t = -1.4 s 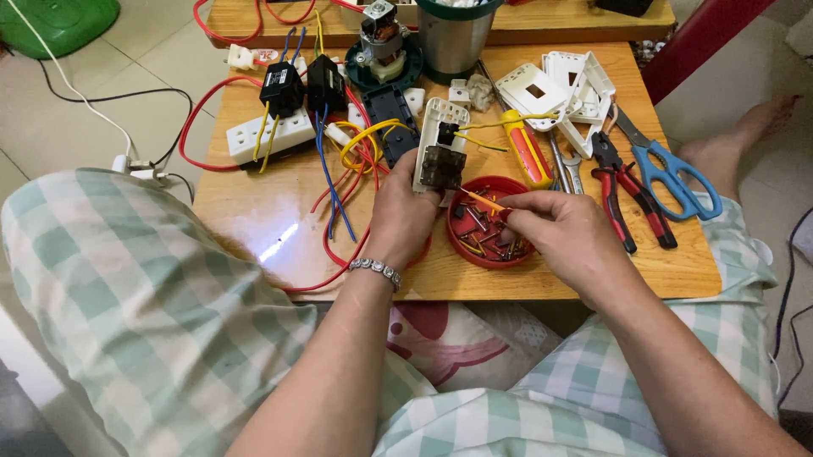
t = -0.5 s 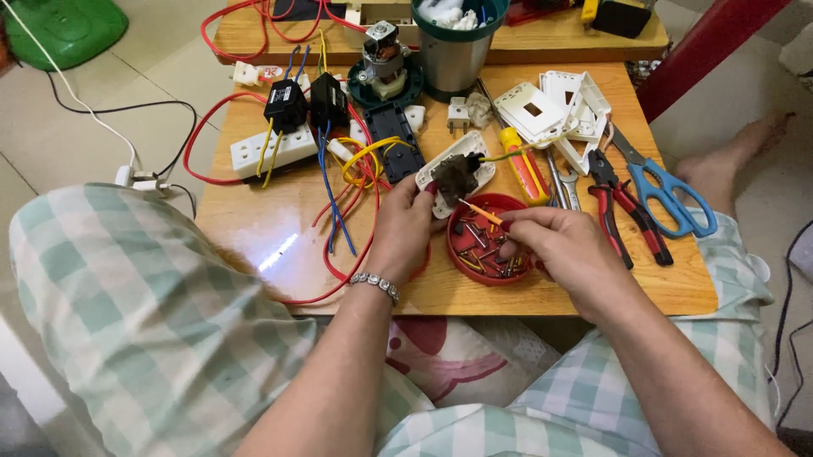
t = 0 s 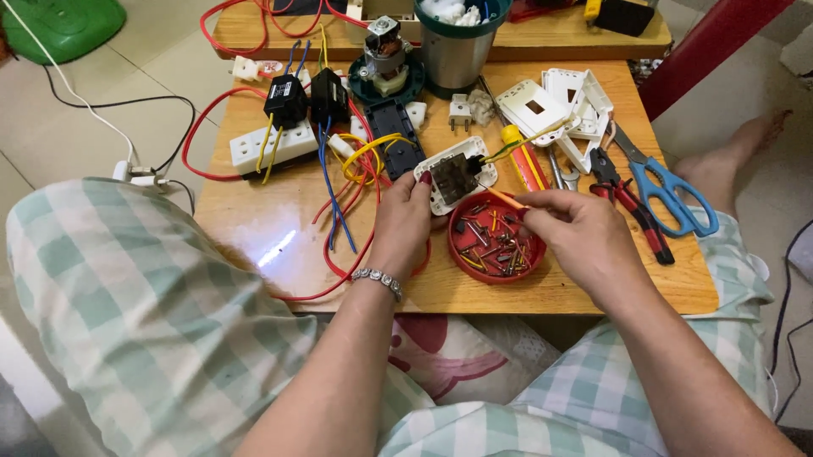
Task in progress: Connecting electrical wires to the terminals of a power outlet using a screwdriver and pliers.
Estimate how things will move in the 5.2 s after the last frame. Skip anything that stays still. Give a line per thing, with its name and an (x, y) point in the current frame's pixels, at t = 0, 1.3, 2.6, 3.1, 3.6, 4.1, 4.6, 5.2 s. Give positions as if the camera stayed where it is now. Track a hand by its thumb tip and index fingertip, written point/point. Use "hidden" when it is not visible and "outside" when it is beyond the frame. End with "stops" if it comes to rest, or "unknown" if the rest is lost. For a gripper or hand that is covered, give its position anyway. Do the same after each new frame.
orange screwdriver: (516, 203) (568, 210) (564, 198) (562, 198) (557, 200) (549, 205) (538, 209) (534, 204)
short blue wire: hidden (553, 211) (497, 200) (494, 196) (492, 200) stops
left hand: (427, 177)/(435, 172) (393, 151)/(427, 165) (435, 170)/(419, 158) (446, 168)/(417, 157) (454, 177)/(423, 150) (454, 178)/(418, 149) stops
right hand: (532, 222)/(518, 206) (555, 229)/(575, 235) (537, 216)/(532, 213) (532, 215)/(532, 207) (526, 215)/(528, 211) (520, 216)/(517, 221) (507, 214)/(503, 222) (506, 211)/(501, 226)

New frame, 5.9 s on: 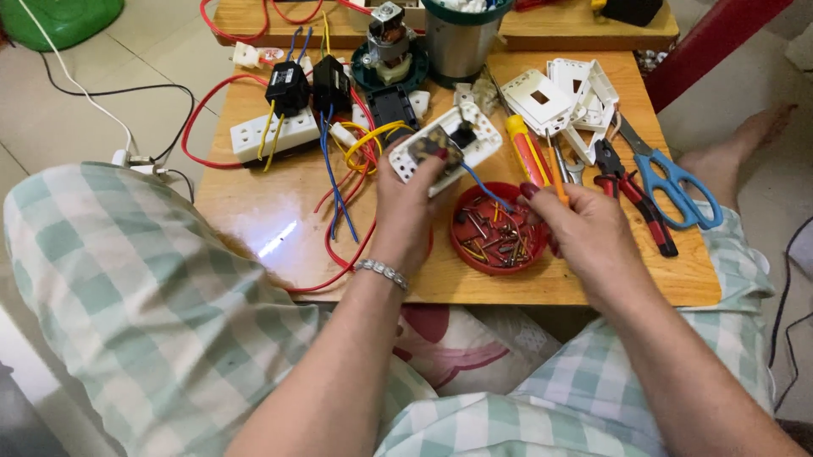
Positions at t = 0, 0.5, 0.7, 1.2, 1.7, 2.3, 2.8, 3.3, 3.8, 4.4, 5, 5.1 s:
white power outlet with yellow wires: (446, 149) (445, 155) (442, 156) (438, 152) (436, 150) (441, 152) (446, 154) (453, 148) (492, 170) (487, 167) (451, 149) (454, 151)
orange screwdriver: (560, 190) (516, 233) (516, 227) (491, 235) (513, 212) (541, 207) (513, 218) (570, 191) (558, 198) (563, 191) (522, 204) (522, 204)
short blue wire: (485, 189) (469, 188) (466, 191) (448, 189) (447, 189) (452, 192) (455, 196) (493, 193) (527, 229) (526, 214) (473, 210) (475, 211)
left hand: (442, 160)/(407, 140) (438, 151)/(414, 146) (436, 148)/(412, 142) (419, 142)/(399, 142) (416, 142)/(395, 142) (421, 142)/(401, 143) (427, 144)/(404, 145) (447, 161)/(424, 146) (492, 187)/(470, 161) (486, 177)/(460, 154) (459, 178)/(440, 150) (459, 179)/(443, 156)
right hand: (535, 200)/(533, 217) (505, 260)/(504, 251) (514, 248)/(506, 237) (490, 250)/(483, 242) (496, 240)/(496, 230) (528, 228)/(524, 215) (511, 239)/(510, 230) (543, 205)/(539, 209) (520, 193)/(523, 193) (533, 173)/(532, 187) (535, 221)/(523, 200) (531, 216)/(522, 197)

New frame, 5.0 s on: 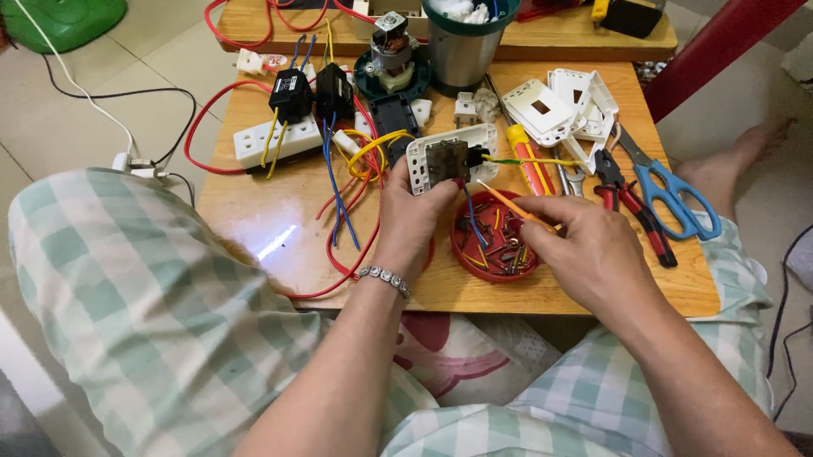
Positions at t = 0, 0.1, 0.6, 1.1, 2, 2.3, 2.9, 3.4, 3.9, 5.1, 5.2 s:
white power outlet with yellow wires: (452, 157) (455, 160) (462, 161) (465, 163) (467, 157) (471, 157) (466, 153) (457, 153) (463, 153) stops
orange screwdriver: (522, 213) (522, 214) (521, 210) (509, 208) (512, 212) (526, 236) (526, 225) (514, 207) (511, 207) stops
left hand: (460, 187)/(442, 159) (460, 187)/(445, 164) (468, 192)/(458, 172) (468, 194)/(458, 171) (467, 189)/(459, 161) (466, 191)/(458, 159) (468, 186)/(457, 160) (462, 184)/(448, 167) (466, 185)/(457, 164) stops
right hand: (536, 231)/(524, 210) (532, 226)/(522, 207) (520, 219)/(517, 200) (526, 226)/(519, 216) (525, 228)/(518, 221) (517, 215)/(519, 223) (525, 214)/(523, 212) (524, 229)/(510, 202) (523, 225)/(510, 204) (515, 221)/(506, 206) (519, 226)/(508, 211)

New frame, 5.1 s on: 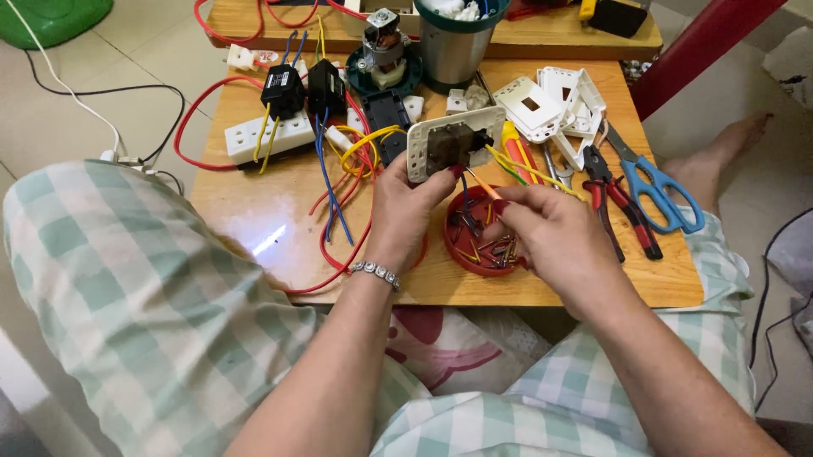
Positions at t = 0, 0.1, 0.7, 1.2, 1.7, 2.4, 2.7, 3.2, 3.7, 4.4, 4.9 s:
orange screwdriver: (495, 197) (497, 198) (507, 209) (513, 215) (508, 209) (511, 204) (515, 216) (507, 203) (505, 207) (513, 206) (512, 216)
right hand: (506, 213)/(497, 199) (510, 219)/(499, 204) (504, 228)/(500, 209) (515, 208)/(521, 214) (517, 211)/(515, 209) (517, 227)/(504, 221) (512, 212)/(522, 214) (519, 224)/(507, 201) (501, 223)/(494, 201) (515, 226)/(503, 203) (511, 202)/(511, 204)

